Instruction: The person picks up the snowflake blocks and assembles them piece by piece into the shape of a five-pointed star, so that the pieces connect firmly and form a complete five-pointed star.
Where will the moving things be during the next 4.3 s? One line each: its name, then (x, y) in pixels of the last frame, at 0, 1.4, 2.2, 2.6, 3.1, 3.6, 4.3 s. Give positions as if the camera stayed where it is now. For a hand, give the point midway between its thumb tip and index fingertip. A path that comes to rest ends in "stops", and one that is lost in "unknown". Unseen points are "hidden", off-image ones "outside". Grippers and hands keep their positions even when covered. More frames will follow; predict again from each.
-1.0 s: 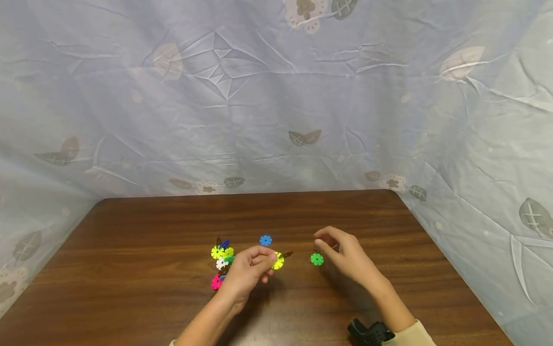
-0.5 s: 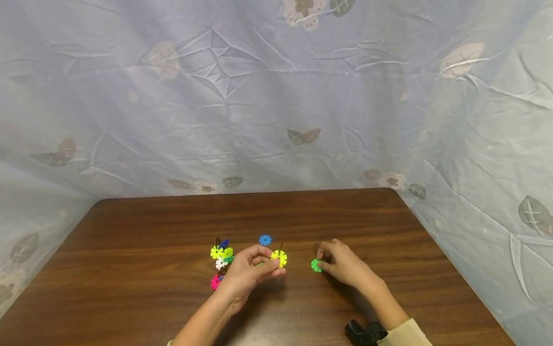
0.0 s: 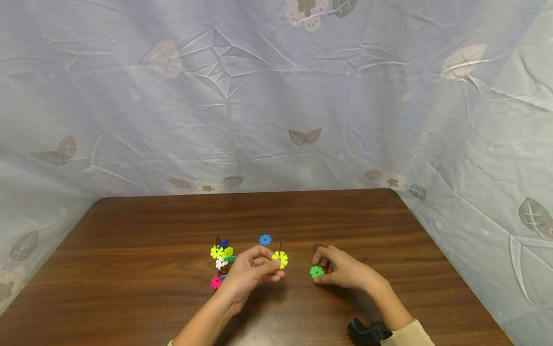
green snowflake block: (317, 272) (288, 259) (284, 258) (281, 253) stops
brown snowflake block: (316, 248) (316, 248) (316, 248) (316, 248) (318, 251) (299, 237) (291, 242)
right hand: (313, 272) (293, 259) (287, 261) (319, 240) (318, 249) (297, 239) (291, 243)

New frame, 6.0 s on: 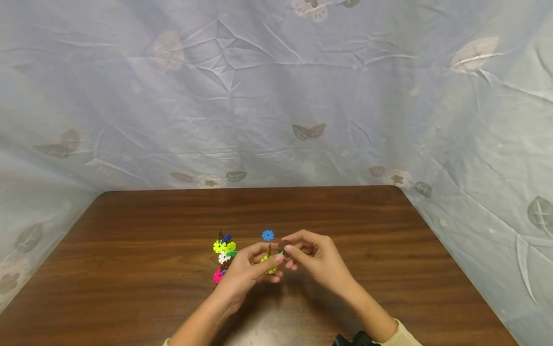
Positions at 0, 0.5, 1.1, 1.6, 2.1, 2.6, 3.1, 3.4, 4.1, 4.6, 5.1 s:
yellow and brown snowflake block pair: (268, 263) (248, 263) (203, 259) (208, 265) (223, 264) (242, 266) (246, 268) (248, 270) stops
green snowflake block: (281, 254) hidden hidden hidden hidden (249, 257) (251, 259) (253, 259) (256, 261) hidden hidden
cluster of two yellow snowflake blocks and a brown one: (220, 290) (220, 290) (220, 290) (221, 295) (270, 259) (282, 248) (280, 250) (278, 248) stops
left hand: (281, 250) (262, 242) (217, 237) (224, 243) (238, 245) (256, 245) (261, 249) (262, 249) (262, 248) stops
right hand: (283, 245) (266, 239) (230, 277) (225, 293) (265, 263) (282, 240) (283, 237) (282, 243) (285, 243) (278, 243) (276, 244)

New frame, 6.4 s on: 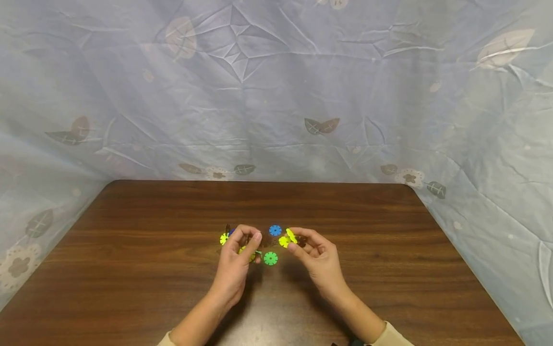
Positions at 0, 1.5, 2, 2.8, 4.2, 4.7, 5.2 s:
yellow and brown snowflake block pair: (247, 254) (247, 253) (239, 237) (239, 230) (241, 211) (247, 213) (249, 212)
green snowflake block: hidden hidden (256, 242) (250, 233) (251, 217) (257, 221) (259, 222)
cluster of two yellow snowflake blocks and a brown one: (289, 239) (283, 244) (276, 250) (268, 245) (265, 237) (270, 241) (270, 243)
green snowflake block: (270, 259) (270, 259) (270, 259) hidden (289, 231) (283, 234) (282, 238)
left hand: (261, 236) (268, 238) (256, 227) (267, 244) (268, 239) (274, 243) (272, 245)
right hand: (287, 237) (280, 242) (275, 245) (269, 243) (289, 229) (286, 230) (283, 234)

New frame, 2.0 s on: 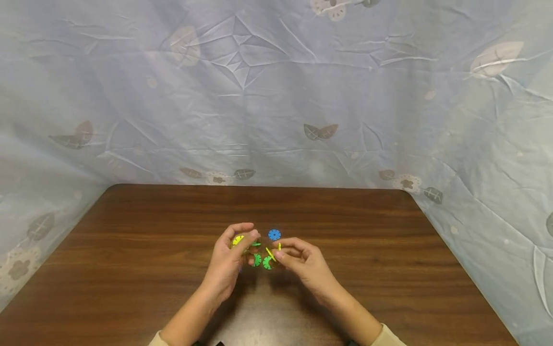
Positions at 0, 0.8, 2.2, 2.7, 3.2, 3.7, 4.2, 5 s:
yellow and brown snowflake block pair: (239, 239) (239, 232) (242, 214) (247, 216) (249, 215) (250, 216) (246, 214) (198, 210)
green snowflake block: (256, 244) (250, 235) (251, 219) (257, 224) (259, 225) (259, 226) (257, 223) (206, 218)
brown snowflake block: hidden hidden (261, 227) (266, 232) (267, 232) (267, 234) (264, 231) (214, 225)
cluster of two yellow snowflake blocks and a brown one: (276, 253) (268, 248) (264, 239) (269, 244) (269, 246) (270, 247) (267, 244) (211, 233)
green snowflake block: (268, 262) hidden (288, 234) (283, 237) (281, 241) (282, 242) (279, 239) (226, 233)
left hand: (256, 230) (266, 247) (267, 242) (273, 245) (271, 248) (273, 247) (271, 244) (224, 230)
right hand: (275, 248) (269, 246) (289, 232) (285, 233) (283, 237) (283, 238) (280, 236) (245, 255)

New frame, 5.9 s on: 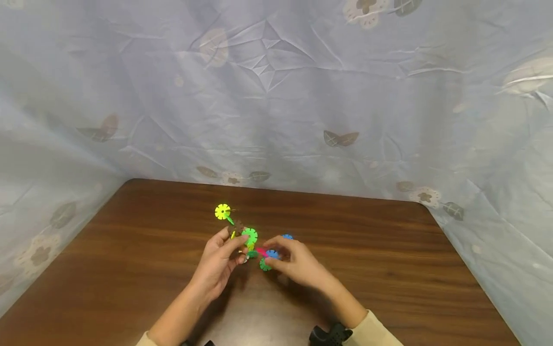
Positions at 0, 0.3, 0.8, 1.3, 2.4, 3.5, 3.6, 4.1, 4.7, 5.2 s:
yellow and brown snowflake block pair: (223, 211) (231, 213) (238, 220) (243, 223) (237, 216) (237, 214) (239, 213) (246, 203) (246, 202) (250, 197)
green snowflake block: (230, 220) (239, 223) (245, 227) (250, 230) (244, 224) (245, 224) (245, 224) (251, 214) (249, 213) (251, 209)
brown snowflake block: (238, 228) (246, 229) (252, 234) (257, 238) (252, 230) (250, 233) (251, 232) (256, 223) (252, 224) (251, 218)
cluster of two yellow snowflake blocks and a brown one: (234, 235) (243, 236) (249, 241) (253, 245) (249, 238) (248, 241) (248, 240) (250, 235) (243, 237) (242, 232)
green snowflake block: (250, 236) (258, 237) (264, 243) (269, 247) (265, 240) (264, 243) (264, 243) (266, 235) (258, 238) (256, 235)
pink, blue and brown snowflake block cluster: (267, 254) (285, 238) (288, 235) (291, 239) (286, 240) (282, 245) (283, 245) (285, 243) (277, 251) (273, 251)
left hand: (248, 234) (256, 234) (262, 238) (268, 241) (262, 232) (263, 236) (263, 234) (263, 236) (272, 243) (271, 239)
right hand: (263, 256) (282, 239) (282, 236) (282, 239) (281, 233) (277, 239) (277, 239) (281, 235) (271, 244) (270, 245)

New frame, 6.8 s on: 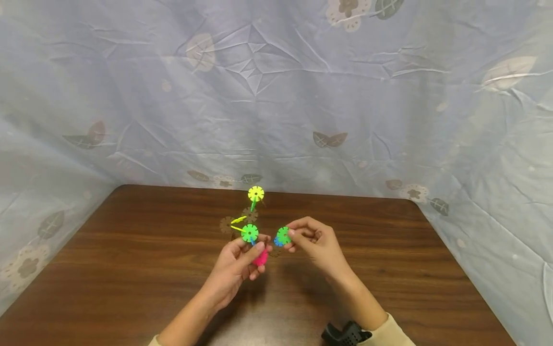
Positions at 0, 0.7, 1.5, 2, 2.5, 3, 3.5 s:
yellow and brown snowflake block pair: (256, 194) (273, 203) (273, 207) (273, 204) (259, 200) (230, 183) (235, 188)
green snowflake block: (253, 206) (268, 215) (268, 219) (266, 217) (251, 212) (224, 195) (229, 200)
brown snowflake block: (250, 216) (264, 223) (264, 227) (260, 223) (245, 218) (217, 204) (224, 207)
cluster of two yellow snowflake blocks and a brown one: (234, 225) (246, 229) (247, 233) (242, 227) (228, 223) (200, 209) (206, 213)
green snowflake block: (250, 233) (260, 240) (261, 245) (255, 240) (240, 236) (214, 220) (219, 224)
green snowflake block: (284, 235) (283, 245) (280, 249) (272, 247) (257, 242) (232, 224) (237, 228)
pink, blue and brown snowflake block cluster: (260, 255) (268, 266) (269, 270) (258, 263) (246, 259) (222, 244) (226, 247)
left hand: (267, 241) (275, 253) (278, 258) (266, 246) (252, 236) (227, 221) (232, 224)
right hand: (286, 231) (285, 238) (280, 242) (271, 243) (264, 241) (241, 255) (246, 266)

